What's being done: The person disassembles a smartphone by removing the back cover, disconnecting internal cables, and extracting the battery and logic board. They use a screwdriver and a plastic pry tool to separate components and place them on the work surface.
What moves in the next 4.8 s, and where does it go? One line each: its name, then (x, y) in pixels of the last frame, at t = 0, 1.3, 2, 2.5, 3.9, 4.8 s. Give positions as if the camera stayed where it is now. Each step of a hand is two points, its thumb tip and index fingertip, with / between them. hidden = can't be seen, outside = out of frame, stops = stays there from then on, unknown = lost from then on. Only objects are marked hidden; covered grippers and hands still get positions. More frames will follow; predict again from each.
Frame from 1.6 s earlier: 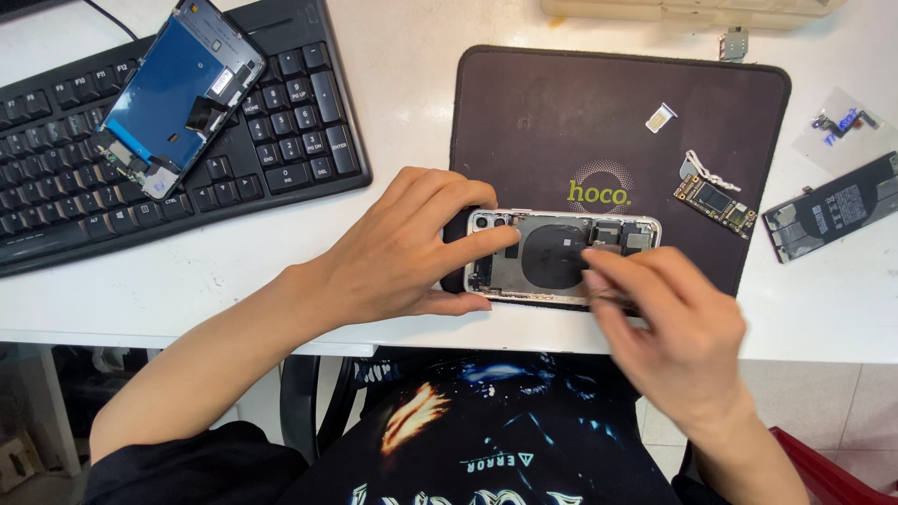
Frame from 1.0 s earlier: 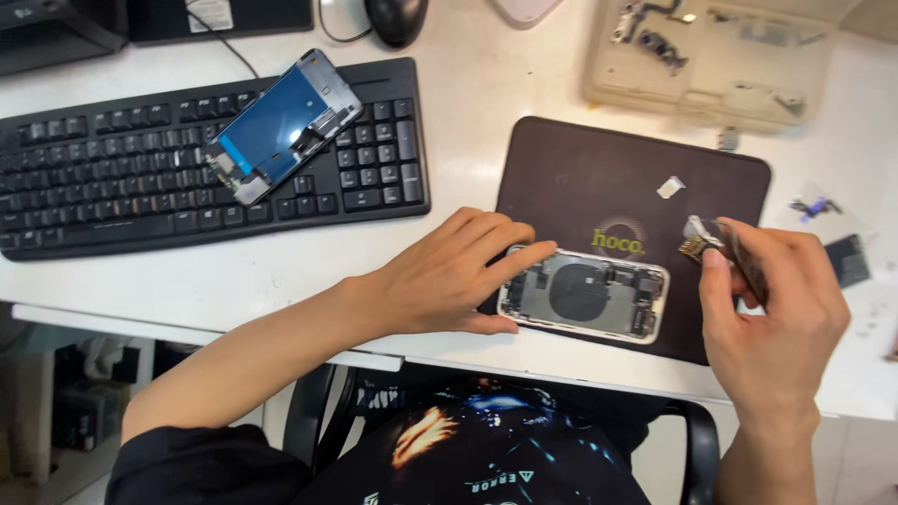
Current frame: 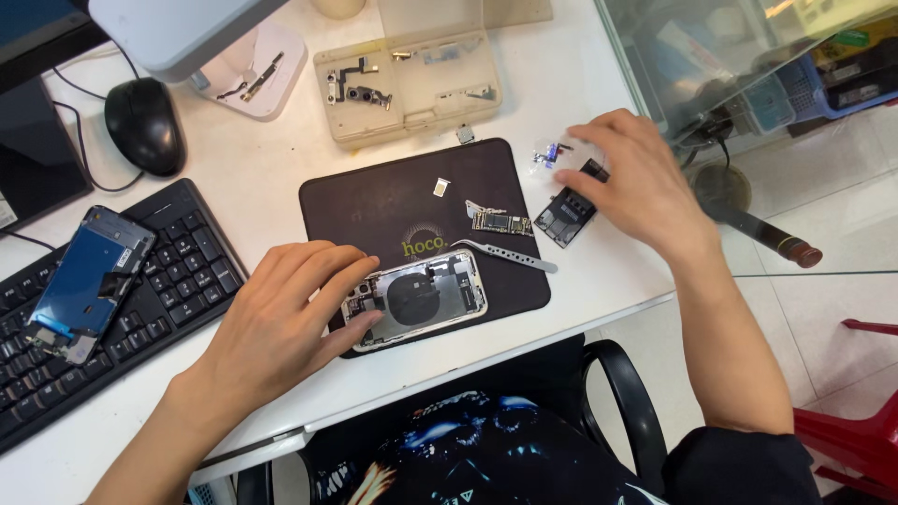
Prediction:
open white phone housing: (415, 299) (416, 300) (390, 302) (382, 307) (382, 308) (409, 285)
curved metal tweezers: (508, 255) (508, 255) (508, 255) (508, 255) (508, 255) (532, 246)
left hand: (373, 321)/(365, 264) (353, 304)/(345, 256) (359, 366)/(338, 265) (364, 368)/(339, 267) (366, 369)/(343, 271) (367, 345)/(350, 251)
right hand: (562, 180)/(577, 130) (563, 189)/(572, 151) (413, 306)/(401, 285) (367, 310)/(361, 298) (373, 309)/(359, 298) (537, 261)/(539, 243)

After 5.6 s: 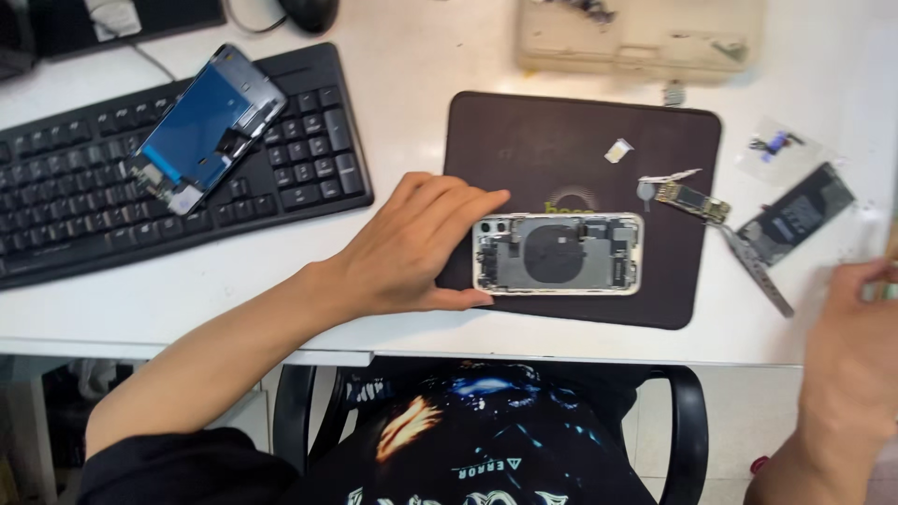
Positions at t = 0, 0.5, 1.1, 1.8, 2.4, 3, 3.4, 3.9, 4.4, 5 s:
open white phone housing: (557, 254) (563, 258) (546, 259) (546, 260) (548, 249) (509, 270) (545, 251) (547, 264) (547, 264) (543, 250)
gold screwdriver with dark cap: (804, 268) (727, 282) (519, 208) (515, 216) hidden hidden (522, 225) (602, 154) (714, 139) (687, 318)
left hand: (484, 306)/(502, 193) (487, 314)/(503, 198) (484, 314)/(498, 187) (484, 312)/(497, 190) (479, 309)/(491, 181) (477, 309)/(471, 162) (481, 302)/(475, 164) (518, 188)/(506, 180) (481, 149)/(489, 117) (472, 315)/(482, 206)

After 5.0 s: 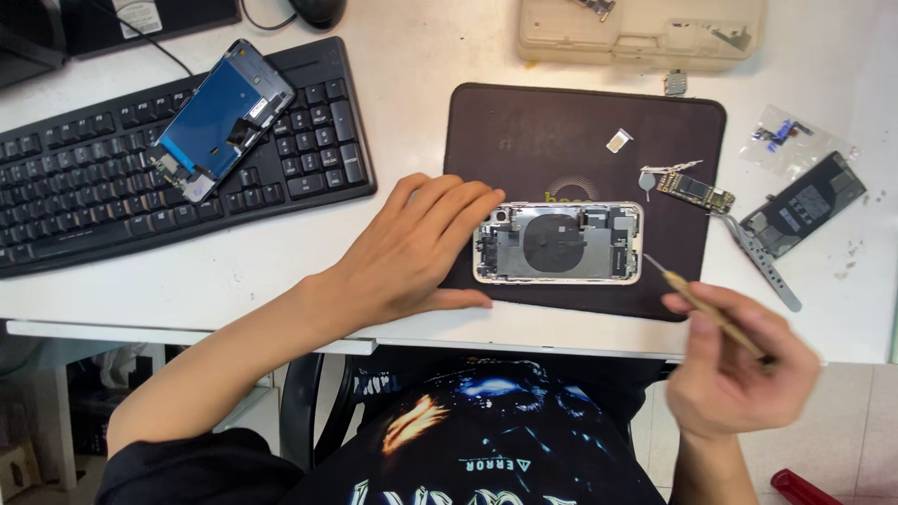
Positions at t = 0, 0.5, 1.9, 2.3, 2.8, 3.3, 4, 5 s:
open white phone housing: (557, 243) (568, 247) (747, 351) stops
gold screwdriver with dark cap: (713, 314) (729, 264) (857, 325) stops
clear plastic tool tub: hidden hidden (777, 158) (754, 185) (758, 365) (691, 381) (672, 380) (677, 385)
left hand: (487, 307)/(495, 199) (490, 293)/(505, 196) outside (748, 496)/(792, 487) (730, 415)/(770, 410) (705, 378)/(707, 380) (716, 375)/(718, 371) (732, 421)/(734, 413)
right hand: (707, 309)/(744, 307) (721, 291)/(733, 257) (790, 171)/(775, 178) (759, 220)/(768, 217) (742, 386)/(748, 370) (707, 421)/(711, 401) (687, 419)/(692, 400) (693, 423)/(697, 405)

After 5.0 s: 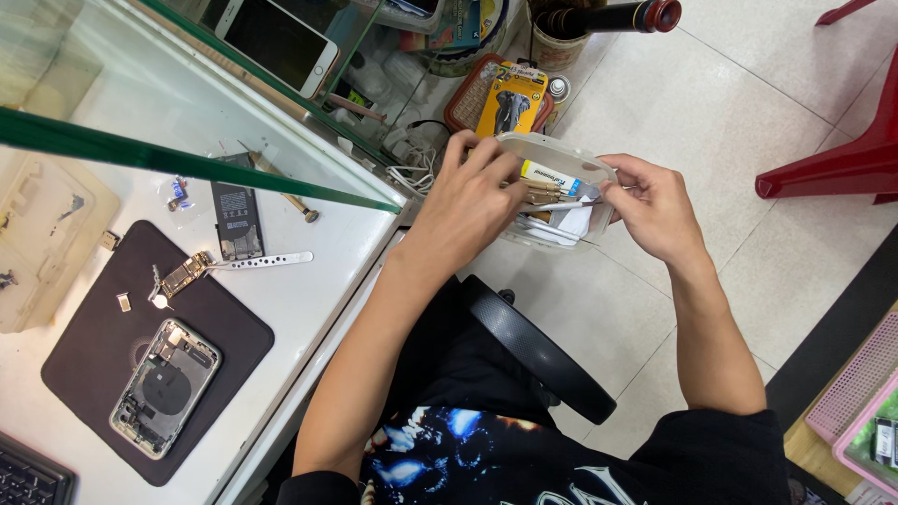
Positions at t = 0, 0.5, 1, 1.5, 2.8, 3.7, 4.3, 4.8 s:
open white phone housing: (166, 389) (166, 389) (166, 389) (166, 389) (241, 394) (246, 368) (224, 379) (219, 374)
gold screwdriver with red cap: hidden (547, 202) (473, 363) (320, 438) (244, 416) (276, 393) (273, 411) (272, 399)
clear plastic tool tub: (544, 191) (551, 188) (517, 74) hidden hidden hidden hidden hidden
left hand: (522, 200)/(518, 190) (500, 175)/(495, 169) (437, 381)/(430, 366) (309, 463)/(302, 451) (287, 452)/(240, 423) (287, 430)/(250, 400) (274, 438)/(245, 420) (273, 429)/(245, 419)
right hand: (604, 183)/(591, 164) (608, 177)/(594, 158) (564, 72)/(558, 64) (449, 216)/(445, 195) (255, 419)/(235, 417) (278, 391)/(267, 387) (282, 412)/(265, 408) (285, 397)/(262, 398)

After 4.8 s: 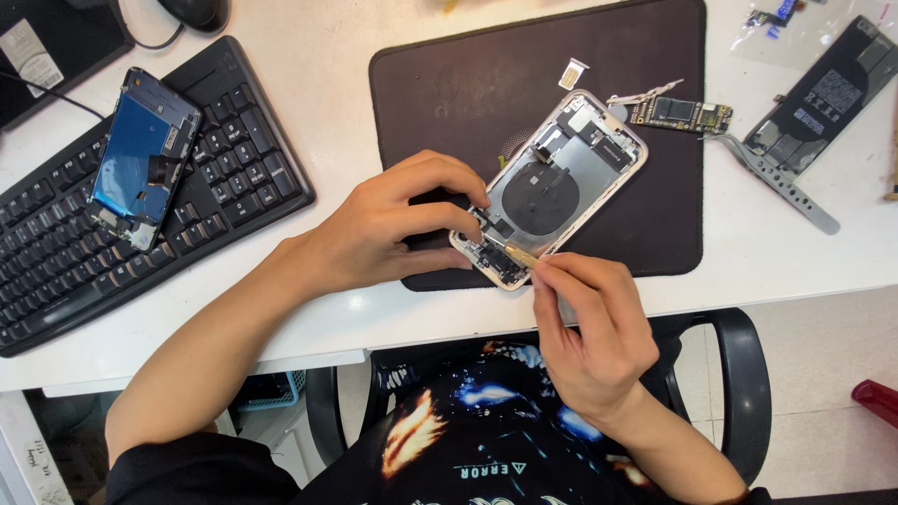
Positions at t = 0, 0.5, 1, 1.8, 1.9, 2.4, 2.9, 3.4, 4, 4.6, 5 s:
open white phone housing: (549, 191) (552, 187) (556, 189) (549, 186) (549, 185) (538, 191) (537, 190) (534, 192) (534, 194) (525, 191) (536, 204)
gold screwdriver with red cap: (533, 262) (529, 256) (524, 262) (518, 261) (519, 260) (513, 267) (516, 270) (522, 278) (524, 274) (571, 272) (611, 275)
left hand: (467, 269)/(471, 239) (471, 270)/(479, 237) (476, 268)/(488, 230) (479, 269)/(506, 204) (478, 270)/(504, 202) (473, 273)/(491, 191) (474, 272)/(485, 187) (466, 273)/(483, 189) (468, 273)/(479, 188) (505, 316)/(447, 173) (496, 293)/(468, 169)
right hand: (537, 270)/(546, 261) (532, 266)/(541, 256) (527, 270)/(529, 254) (526, 267)/(523, 257) (525, 268)/(519, 261) (519, 274)/(529, 257) (528, 277)/(534, 254) (519, 282)/(536, 253) (525, 278)/(537, 257) (566, 270)/(586, 241) (607, 276)/(638, 246)

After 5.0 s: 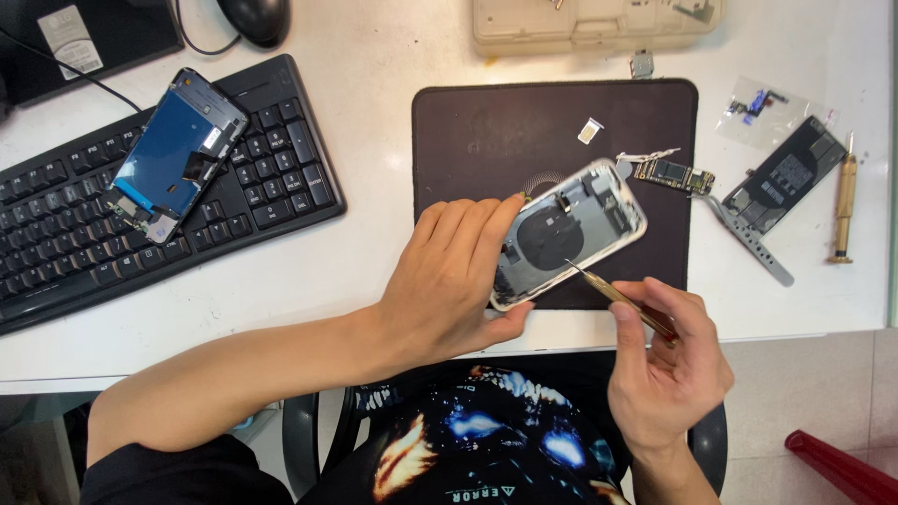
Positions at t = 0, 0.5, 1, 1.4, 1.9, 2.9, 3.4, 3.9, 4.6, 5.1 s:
open white phone housing: (561, 234) (541, 242) (541, 242) (541, 242) (519, 253) (533, 258) stops
gold screwdriver with red cap: (624, 302) (581, 137) (557, 116) (608, 87) (513, 258) (515, 284) (517, 276) (517, 298) (531, 259) (484, 288)
left hand: (521, 311)/(515, 197) (461, 173)/(454, 115) (471, 133)/(461, 119) (456, 141)/(460, 115) (457, 326)/(437, 205) (470, 323)/(463, 220) (467, 322)/(471, 242) (466, 323)/(460, 259) (467, 326)/(463, 237) (463, 333)/(446, 210)
right hand: (620, 302)/(651, 277) (583, 134)/(591, 101) (540, 112)/(540, 82) (606, 83)/(607, 53) (500, 281)/(479, 225) (503, 274)/(479, 246) (494, 263)/(490, 239) (498, 280)/(476, 258) (507, 244)/(503, 224) (456, 268)/(453, 248)

